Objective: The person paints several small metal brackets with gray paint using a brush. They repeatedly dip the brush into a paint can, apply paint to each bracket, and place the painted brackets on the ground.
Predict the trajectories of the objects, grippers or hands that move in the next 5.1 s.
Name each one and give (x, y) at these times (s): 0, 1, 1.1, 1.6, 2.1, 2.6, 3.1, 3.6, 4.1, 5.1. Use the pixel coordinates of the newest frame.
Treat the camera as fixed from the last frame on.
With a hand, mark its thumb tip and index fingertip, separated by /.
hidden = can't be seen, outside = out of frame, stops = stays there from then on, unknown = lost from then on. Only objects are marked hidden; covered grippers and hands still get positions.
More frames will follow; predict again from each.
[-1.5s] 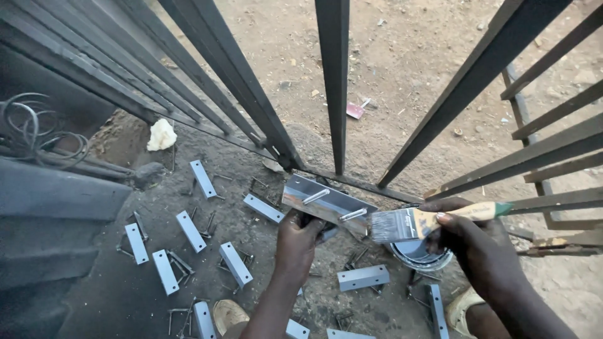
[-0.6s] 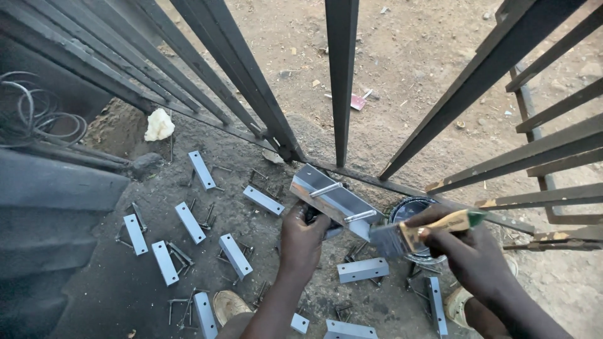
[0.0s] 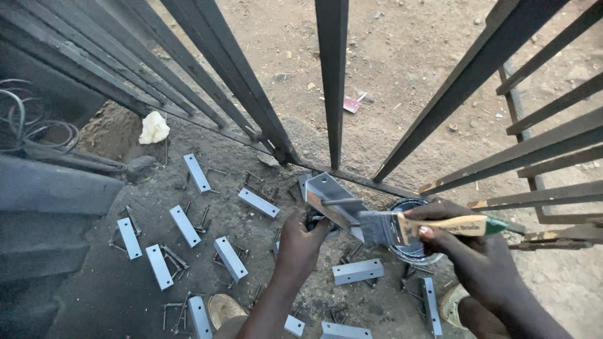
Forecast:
wooden paintbrush with green tip: (426, 228) (408, 229) (413, 232) (430, 209) (425, 222) (417, 233) (414, 232) (445, 200) (458, 190) (421, 231)
gray angle bracket with bolts: (334, 205) (352, 212) (354, 212) (376, 239) (383, 245) (372, 240) (371, 237) (377, 251) (369, 255) (367, 246)
left hand: (331, 215)/(326, 206) (352, 229)/(346, 213) (351, 227)/(349, 210) (357, 237)/(347, 231) (365, 247)/(368, 239) (355, 243)/(353, 230) (351, 239)/(351, 240) (355, 252)/(353, 239) (354, 249)/(363, 255) (349, 242)/(351, 246)
right hand: (424, 231)/(407, 219) (401, 230)/(387, 223) (404, 234)/(393, 223) (422, 218)/(412, 194) (410, 222)/(398, 213) (409, 233)/(392, 228) (405, 234)/(389, 225) (441, 202)/(427, 185) (458, 197)/(447, 174) (411, 232)/(400, 228)

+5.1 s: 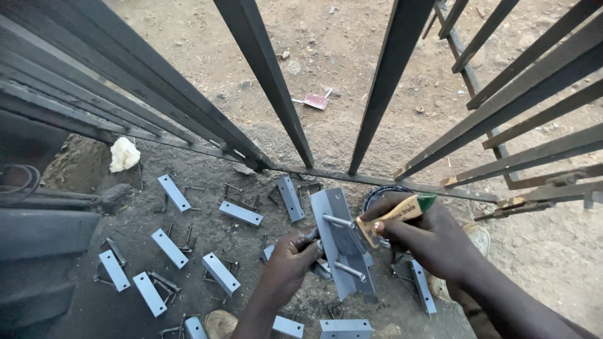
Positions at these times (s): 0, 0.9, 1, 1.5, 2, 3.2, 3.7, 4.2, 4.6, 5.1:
wooden paintbrush with green tip: (384, 221) (376, 232) (371, 220) (380, 224) (402, 209) (390, 194) (401, 183) (373, 214) (369, 217) (367, 220)
gray angle bracket with bolts: (341, 243) (319, 225) (321, 226) (320, 223) (319, 224) (343, 242) (337, 239) (314, 223) (303, 215) (303, 222)
left hand: (322, 242)/(327, 246) (306, 230)/(311, 224) (307, 232)/(309, 226) (305, 227)/(304, 222) (306, 230)/(311, 237) (326, 249)/(323, 232) (317, 242)/(323, 240) (297, 231)/(300, 223) (288, 227)/(286, 219) (294, 235)/(288, 228)
right hand: (374, 225)/(365, 222) (378, 230)/(362, 228) (367, 225)/(354, 212) (373, 226)/(360, 223) (402, 212)/(387, 207) (386, 195)/(376, 188) (396, 185)/(387, 173) (368, 218)/(359, 208) (362, 226)/(354, 213) (348, 227)/(344, 232)

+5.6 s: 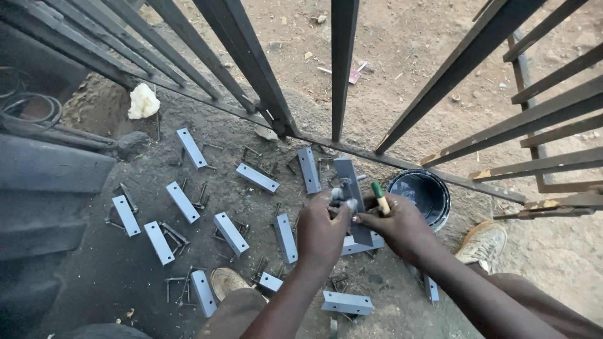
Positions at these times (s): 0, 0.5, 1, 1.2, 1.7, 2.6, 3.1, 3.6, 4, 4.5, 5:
wooden paintbrush with green tip: (382, 202) (416, 214) (411, 219) (402, 192) (425, 272) (350, 221) (373, 287) (387, 316) (378, 310) (343, 267) (298, 244)
gray angle bracket with bolts: (351, 200) (367, 185) (356, 197) (346, 200) (329, 191) (289, 185) (289, 189) (302, 186) (302, 183) (290, 180) (245, 184)
left hand: (353, 205)/(340, 194) (329, 190)/(343, 189) (337, 193)/(338, 185) (333, 196)/(332, 188) (318, 190)/(316, 185) (277, 186)/(271, 176) (278, 187)/(273, 179) (291, 186)/(287, 179) (291, 183)/(287, 177) (277, 182)/(273, 175) (230, 187)/(229, 180)
right hand: (355, 221)/(357, 214) (383, 197)/(375, 190) (379, 206)/(366, 186) (376, 203)/(374, 197) (415, 273)/(420, 277) (347, 228)/(351, 227) (366, 282)/(365, 292) (377, 314)/(377, 309) (370, 309)/(375, 308) (343, 271)/(342, 275) (300, 250)/(297, 237)

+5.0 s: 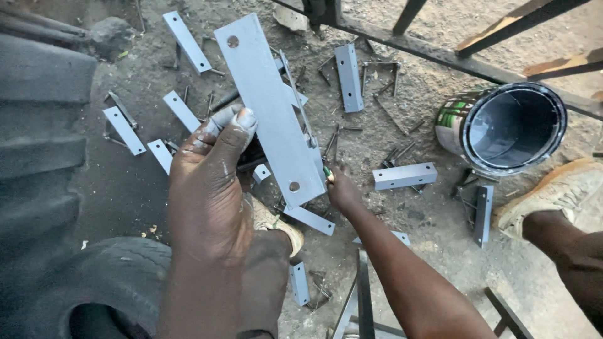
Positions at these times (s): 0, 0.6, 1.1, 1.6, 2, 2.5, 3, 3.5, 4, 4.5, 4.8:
wooden paintbrush with green tip: (329, 176) (382, 212) (389, 232) (398, 224) (417, 195) (448, 236) (441, 262) (447, 208) (420, 156) (393, 120) (427, 136)
gray angle bracket with bolts: (269, 111) (253, 120) (290, 114) (304, 114) (385, 142) (420, 199) (422, 239) (411, 171) (338, 168) (308, 149) (319, 130)
gray angle bracket with bolts: (394, 239) (394, 239) (377, 234) (384, 221) (389, 225) stops
left hand: (245, 119)/(241, 104) (222, 132)/(214, 114) (267, 122)/(259, 104) (281, 118)/(272, 101) (372, 148)/(370, 132) (379, 180)/(378, 181) (396, 157)/(381, 146) (377, 157)/(384, 168) (312, 144)/(318, 143) (254, 132)/(289, 127) (248, 100)/(283, 98)
right hand: (331, 184)/(327, 168) (372, 218)/(374, 222) (387, 241)/(390, 235) (395, 228)/(396, 217) (410, 154)/(397, 166) (440, 197)/(437, 192) (429, 236)/(429, 233) (434, 158)/(419, 143) (393, 131)/(390, 125) (402, 127)/(399, 121) (399, 125)/(406, 127)

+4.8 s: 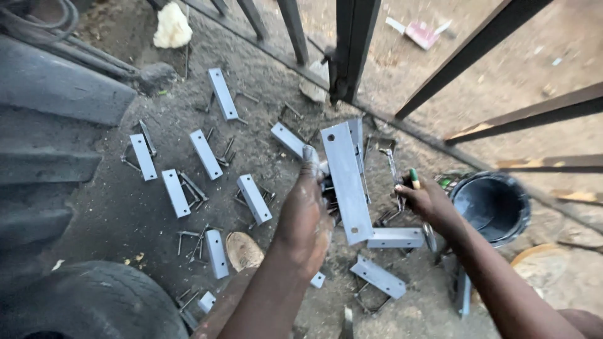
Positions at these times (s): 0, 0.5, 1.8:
wooden paintbrush with green tip: (420, 202) (505, 265) (494, 224)
gray angle bracket with bolts: (346, 184) (416, 197) (437, 199)
thin metal strip with two bolts: (394, 177) (458, 209) (444, 201)
left hand: (304, 154)/(316, 155) (376, 162)/(380, 161) (435, 175)/(407, 168)
right hand: (398, 190)/(403, 193) (468, 229)/(466, 215) (446, 218)/(458, 216)

